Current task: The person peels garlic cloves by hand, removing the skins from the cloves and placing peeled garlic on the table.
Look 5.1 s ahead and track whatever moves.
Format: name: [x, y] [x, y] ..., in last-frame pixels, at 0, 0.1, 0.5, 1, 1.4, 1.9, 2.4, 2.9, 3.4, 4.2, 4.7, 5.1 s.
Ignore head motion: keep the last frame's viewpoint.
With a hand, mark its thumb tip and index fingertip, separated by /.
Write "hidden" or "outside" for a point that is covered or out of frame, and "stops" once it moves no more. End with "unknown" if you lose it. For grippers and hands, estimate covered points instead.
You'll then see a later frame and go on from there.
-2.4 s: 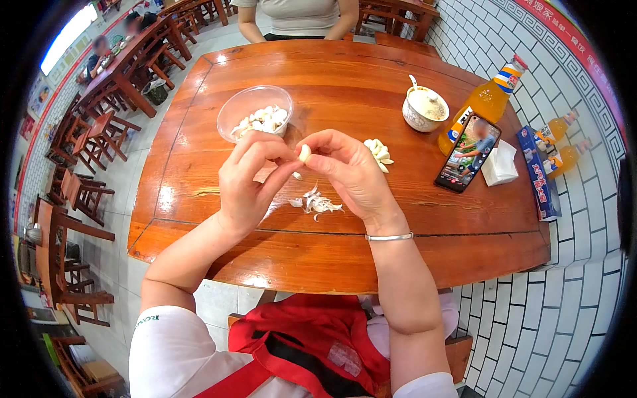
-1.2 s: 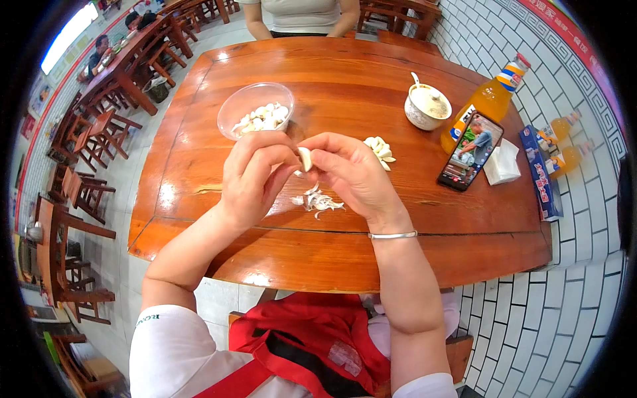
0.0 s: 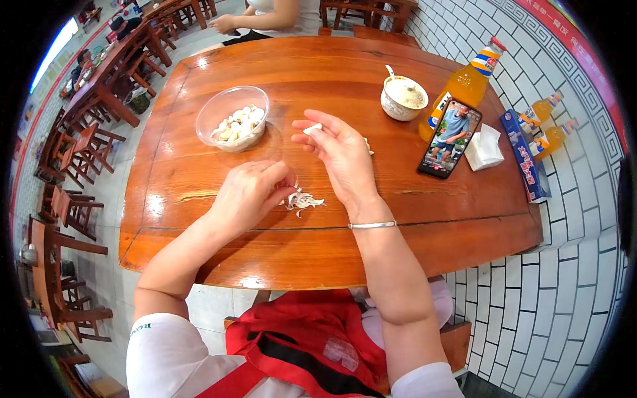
small pale garlic clove: [313, 128] [309, 128] [308, 140] [285, 142] [277, 146] [279, 147] [276, 154] stops
left hand: [290, 189]/[285, 183] [289, 190]/[284, 182] [292, 187]/[288, 182] [277, 163]/[273, 150] [271, 155]/[269, 138] [274, 159]/[269, 146] [281, 167]/[270, 148] stops
right hand: [315, 126]/[308, 116] [314, 126]/[306, 119] [308, 125]/[305, 130] [286, 149]/[275, 129] [280, 154]/[267, 125] [285, 144]/[285, 141] [280, 155]/[279, 150] stops

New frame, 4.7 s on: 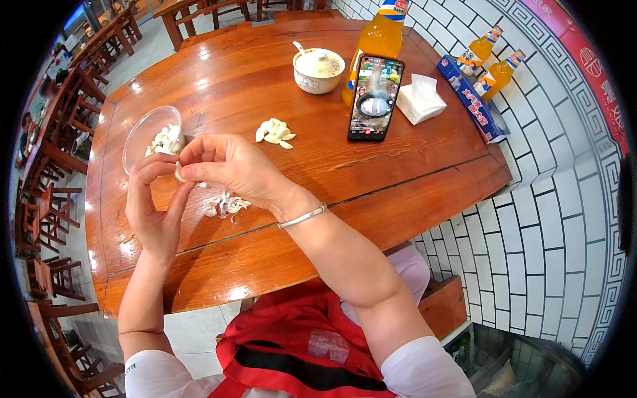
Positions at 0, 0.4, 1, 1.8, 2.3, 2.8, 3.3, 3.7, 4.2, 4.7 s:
left hand: [189, 180]/[171, 168] [190, 181]/[172, 168] [190, 181]/[170, 169] [188, 180]/[172, 167] [187, 180]/[172, 172] [186, 178]/[170, 171] [176, 173]/[166, 165] [176, 172]/[169, 169] [175, 176]/[166, 172] [178, 180]/[169, 176]

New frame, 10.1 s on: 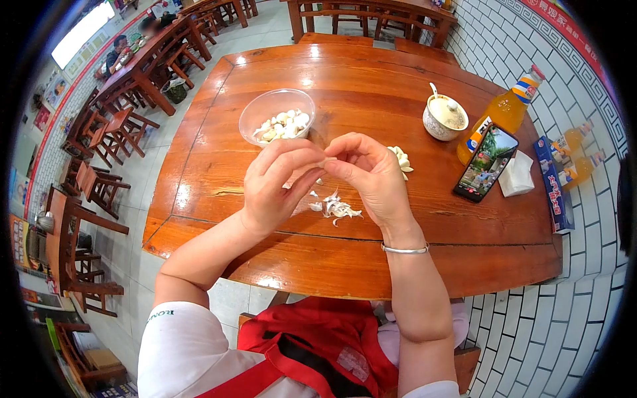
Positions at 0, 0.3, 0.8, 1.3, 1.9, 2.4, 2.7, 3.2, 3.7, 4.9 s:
right hand: [328, 164]/[328, 150] [330, 166]/[327, 150] [334, 165]/[331, 149] [332, 166]/[327, 151] [332, 167]/[331, 156] [331, 165]/[327, 151] [326, 167]/[327, 154] [323, 165]/[328, 155] [325, 166]/[328, 157] [342, 153]/[323, 144]

